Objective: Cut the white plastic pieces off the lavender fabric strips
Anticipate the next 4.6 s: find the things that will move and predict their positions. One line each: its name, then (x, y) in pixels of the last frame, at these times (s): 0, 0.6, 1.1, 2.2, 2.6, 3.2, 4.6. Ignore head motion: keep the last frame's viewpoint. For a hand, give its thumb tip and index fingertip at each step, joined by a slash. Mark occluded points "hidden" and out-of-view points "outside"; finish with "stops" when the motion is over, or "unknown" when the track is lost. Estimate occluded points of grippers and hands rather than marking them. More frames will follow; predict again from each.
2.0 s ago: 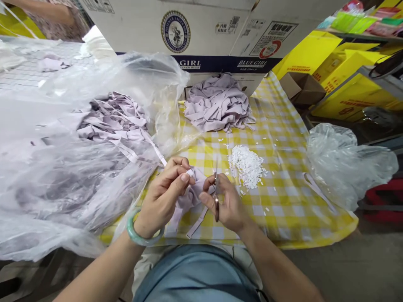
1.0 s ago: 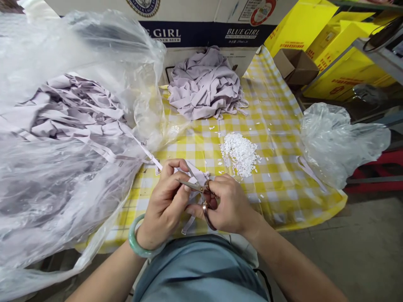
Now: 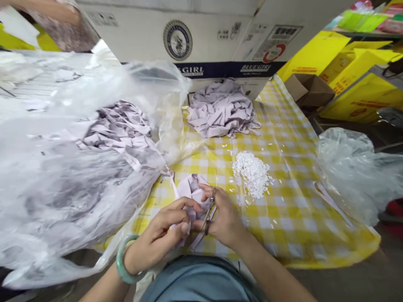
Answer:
metal scissors: (211, 210) (160, 144) (176, 140) (166, 159) (176, 148) (179, 148) (173, 160)
lavender fabric piece with straps: (192, 195) (180, 216) (175, 209) (161, 218) (158, 217) (161, 214) (154, 223)
left hand: (194, 221)/(191, 240) (150, 150)/(158, 145) (162, 147)/(165, 151) (149, 139)/(148, 146) (151, 142)/(155, 145) (158, 154)/(161, 156) (163, 178)/(162, 183)
right hand: (196, 218)/(201, 200) (162, 158)/(172, 157) (161, 146)/(168, 146) (157, 163)/(157, 159) (157, 154)/(165, 157) (160, 154)/(166, 154) (154, 170)/(165, 171)

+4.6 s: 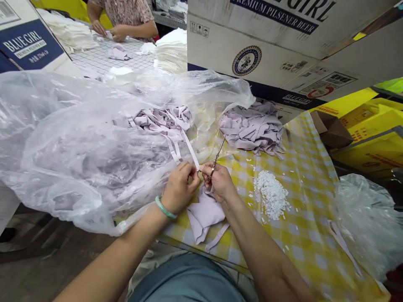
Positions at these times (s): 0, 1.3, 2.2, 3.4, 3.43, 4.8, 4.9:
metal scissors: (215, 161) (271, 208) (267, 150) (267, 233) (263, 235) (258, 238) (269, 225)
lavender fabric piece with straps: (205, 214) (208, 198) (253, 129) (254, 118) stops
lavender fabric piece with straps: hidden hidden hidden (227, 201) (227, 201) (211, 208) (213, 208)
left hand: (199, 175)/(197, 179) (199, 208)/(204, 201) (269, 143)/(268, 138) (263, 260)/(255, 232) (269, 264)/(259, 228) (237, 226)/(233, 233) (239, 227)/(231, 236)
right hand: (198, 165)/(203, 169) (242, 210)/(242, 204) (260, 156)/(259, 155) (248, 230)/(250, 225) (247, 232)/(248, 227) (246, 238)/(255, 241) (250, 228)/(257, 231)

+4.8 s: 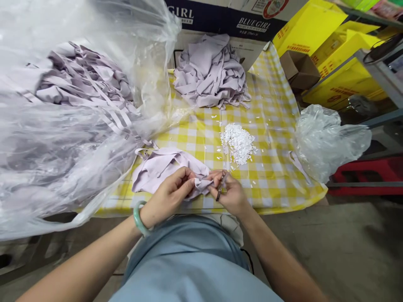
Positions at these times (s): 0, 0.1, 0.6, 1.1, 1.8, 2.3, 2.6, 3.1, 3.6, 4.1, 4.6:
metal scissors: (221, 183) (228, 168) (204, 152) (215, 173) (216, 177) (216, 176) (216, 176) (230, 175) stops
lavender fabric piece with straps: (169, 170) (169, 170) (164, 165) (169, 163) (172, 163) (173, 162) (174, 162) (182, 163) stops
left hand: (197, 178)/(195, 186) (196, 178)/(193, 188) (194, 159)/(201, 172) (205, 157)/(211, 167) (206, 165)/(213, 173) (209, 167)/(215, 175) (211, 166)/(215, 176) (227, 162)/(229, 172) stops
right hand: (210, 186)/(218, 186) (211, 176)/(219, 177) (185, 166)/(190, 163) (204, 187)/(221, 187) (204, 191)/(223, 191) (204, 190)/(223, 191) (207, 190)/(224, 193) (220, 185)/(234, 192) (218, 186)/(234, 190) (220, 184)/(234, 192) (217, 188)/(233, 190)

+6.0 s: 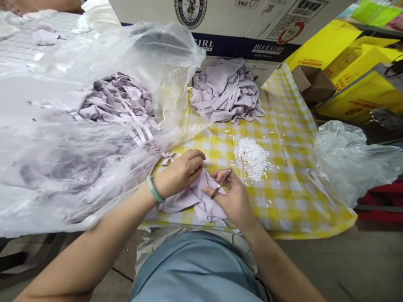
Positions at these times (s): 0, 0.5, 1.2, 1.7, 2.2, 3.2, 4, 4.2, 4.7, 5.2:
metal scissors: (220, 184) (231, 162) (237, 190) (234, 191) (234, 190) (255, 191) (324, 163) (320, 73) (230, 142) (230, 154)
lavender fabric piece with straps: (195, 197) (198, 188) (201, 181) (199, 177) (196, 178) (194, 181) (244, 201) (238, 119) (227, 94) (227, 94)
left hand: (203, 169)/(206, 172) (189, 187)/(187, 199) (221, 172)/(221, 184) (229, 174)/(229, 186) (231, 176)/(231, 189) (238, 180)/(237, 192) (251, 189)/(253, 156) (248, 83)/(242, 78) (235, 135)/(241, 135) (155, 117)/(147, 132)
right hand: (204, 186)/(213, 180) (208, 176)/(210, 170) (223, 198)/(237, 200) (229, 202)/(246, 209) (227, 200)/(244, 208) (242, 195)/(253, 203) (268, 155)/(281, 154) (281, 81)/(290, 88) (218, 153)/(218, 151) unknown

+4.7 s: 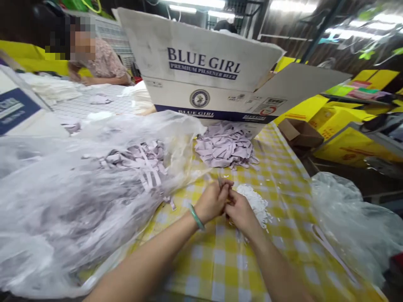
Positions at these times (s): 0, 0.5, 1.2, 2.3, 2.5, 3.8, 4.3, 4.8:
metal scissors: (227, 193) (226, 205) (226, 226) (217, 250) (230, 255) (236, 266) (256, 273) (270, 257)
lavender fabric piece with straps: hidden (145, 166) (164, 182) (179, 205) (188, 209) (207, 221) (215, 223) (210, 242)
left hand: (230, 187)/(236, 186) (164, 168)/(155, 180) (210, 262)/(207, 258) (206, 234)/(215, 251) (214, 233)/(219, 253) (231, 254)/(233, 273) (255, 251)/(251, 271) (216, 231)/(212, 229)

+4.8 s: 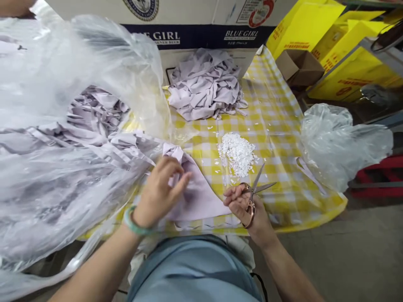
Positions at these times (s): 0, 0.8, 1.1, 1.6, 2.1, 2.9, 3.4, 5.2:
metal scissors: (252, 193) (222, 169) (206, 167) (214, 171) (215, 173) (210, 195) (212, 197) (359, 95)
lavender fabric piece with straps: (192, 191) (193, 191) (190, 189) (191, 193) (192, 192) (188, 184) (185, 181) (140, 200)
left hand: (196, 181)/(192, 179) (184, 158)/(187, 162) (187, 190)/(184, 195) (188, 193)/(199, 200) (196, 180)/(203, 193) (196, 185)/(201, 201) (199, 188)/(204, 205) unknown
right hand: (228, 204)/(235, 201) (207, 169)/(211, 165) (196, 177)/(193, 171) (205, 180)/(200, 173) (192, 183)/(198, 179) (193, 211)/(218, 211) (195, 214)/(219, 214) (268, 131)/(283, 134)

